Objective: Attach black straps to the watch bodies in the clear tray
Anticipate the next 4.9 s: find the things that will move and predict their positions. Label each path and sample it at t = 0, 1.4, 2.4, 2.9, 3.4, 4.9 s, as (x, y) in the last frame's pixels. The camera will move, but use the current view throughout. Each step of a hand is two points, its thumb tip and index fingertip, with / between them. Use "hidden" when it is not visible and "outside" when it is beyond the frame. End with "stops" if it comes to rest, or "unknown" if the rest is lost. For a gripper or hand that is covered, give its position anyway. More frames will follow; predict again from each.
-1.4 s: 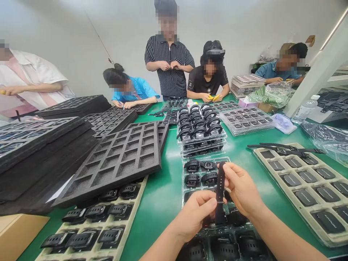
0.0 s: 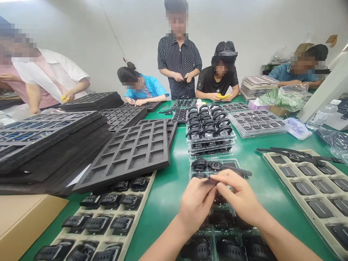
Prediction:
left hand: (213, 188)/(221, 183) (216, 189)/(218, 181) (215, 189)/(217, 181) (216, 191)/(216, 180) (216, 192)/(218, 181) (215, 191)/(214, 179)
right hand: (216, 185)/(211, 185) (221, 179)/(219, 186) (224, 179)/(217, 183) (221, 180)/(213, 182) (220, 182)/(211, 185) (222, 171)/(214, 174)

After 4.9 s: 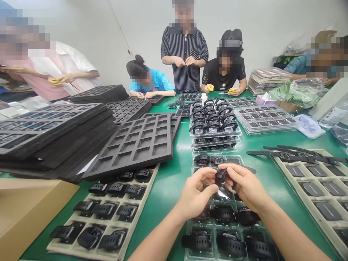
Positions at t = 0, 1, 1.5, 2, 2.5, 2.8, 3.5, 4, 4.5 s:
black smartwatch with strap: (221, 180) (218, 181) (220, 181) (224, 182) (229, 185) (241, 159) (234, 160) stops
black smartwatch with strap: (219, 161) (219, 161) (219, 161) (219, 161) (219, 161) (219, 161) (218, 162) (219, 147) (200, 178)
left hand: (217, 187)/(216, 174) (217, 186)/(217, 178) (218, 188)/(218, 175) (214, 183)/(221, 180) (213, 184)/(220, 183) (206, 175)/(212, 171) (203, 174)/(211, 172) (203, 174)/(210, 173) (193, 167)/(203, 169)
right hand: (226, 167)/(216, 169) (222, 175)/(218, 180) (221, 170)/(217, 176) (216, 182)/(225, 178) (221, 180)/(227, 170) (239, 157)/(237, 153) (223, 158)/(224, 154) (221, 151)/(225, 152) (202, 176)/(204, 183)

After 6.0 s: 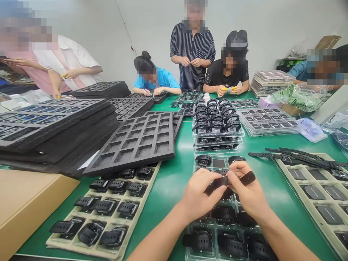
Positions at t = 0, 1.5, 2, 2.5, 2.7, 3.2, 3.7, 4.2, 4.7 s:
black smartwatch with strap: (224, 182) (222, 183) (222, 191) (225, 195) (226, 197) (232, 197) (223, 180) (226, 176) (215, 174)
left hand: (224, 187)/(227, 181) (226, 187)/(224, 176) (232, 193)/(232, 187) (226, 185)/(225, 195) (228, 187)/(227, 194) (235, 198)/(238, 206) (221, 184)/(226, 174) (219, 185)/(227, 180) (215, 173)/(214, 171)
right hand: (229, 170)/(230, 170) (227, 175)/(225, 178) (223, 181)/(219, 185) (222, 179)/(220, 182) (224, 178)/(225, 184) (241, 159)/(240, 168) (221, 176)/(217, 177) (226, 169)/(224, 182) (218, 184)/(212, 168)

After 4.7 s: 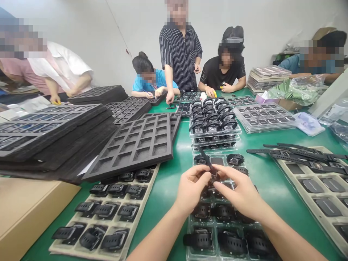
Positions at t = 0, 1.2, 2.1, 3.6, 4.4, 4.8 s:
black smartwatch with strap: (212, 173) (220, 179) (221, 180) (218, 182) stops
left hand: (212, 172)/(211, 170) (218, 183)/(218, 177) (216, 182)/(218, 175) (217, 184)/(218, 173) (220, 187)/(220, 177) (218, 185)/(219, 175)
right hand: (216, 183)/(210, 167) (219, 177)/(222, 176) (230, 171)/(224, 175) (224, 177)/(211, 179) (221, 178)/(218, 183) (221, 176)/(216, 179)

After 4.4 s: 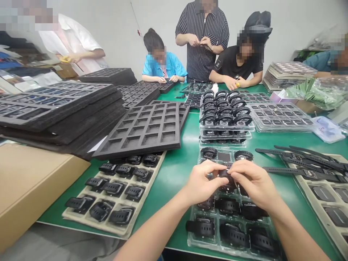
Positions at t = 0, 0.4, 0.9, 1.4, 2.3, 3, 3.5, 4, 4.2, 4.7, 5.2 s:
black smartwatch with strap: (226, 178) (225, 177) (229, 173) (233, 176) (238, 166) (223, 156) (223, 161) stops
empty black foam tray: (145, 128) (145, 128) (145, 128) (145, 128) (145, 128) (145, 128) (145, 128) (145, 128) (145, 128) (145, 111) (160, 111)
left hand: (228, 181)/(229, 172) (226, 178)/(227, 169) (224, 176)/(226, 164) (223, 175)/(228, 174) (215, 163)/(219, 162) (202, 156)/(207, 156) (170, 189)/(176, 182) (73, 202)/(72, 196) (79, 203)/(79, 196) (41, 238)/(45, 230) (52, 217)/(68, 206)
right hand: (231, 172)/(227, 177) (231, 171)/(225, 173) (234, 163)/(228, 165) (225, 174)/(226, 169) (237, 163)/(235, 158) (225, 149)/(224, 145) unknown

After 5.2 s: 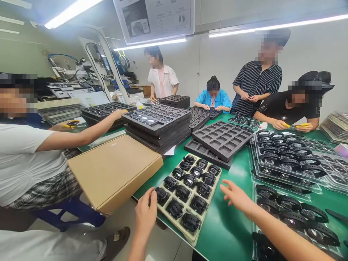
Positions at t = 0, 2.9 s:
beige tray of watches: (186, 193) (198, 188)
clear plastic tray of watches: (296, 236) (296, 256)
left hand: (153, 193)/(155, 189) (250, 239)/(242, 226)

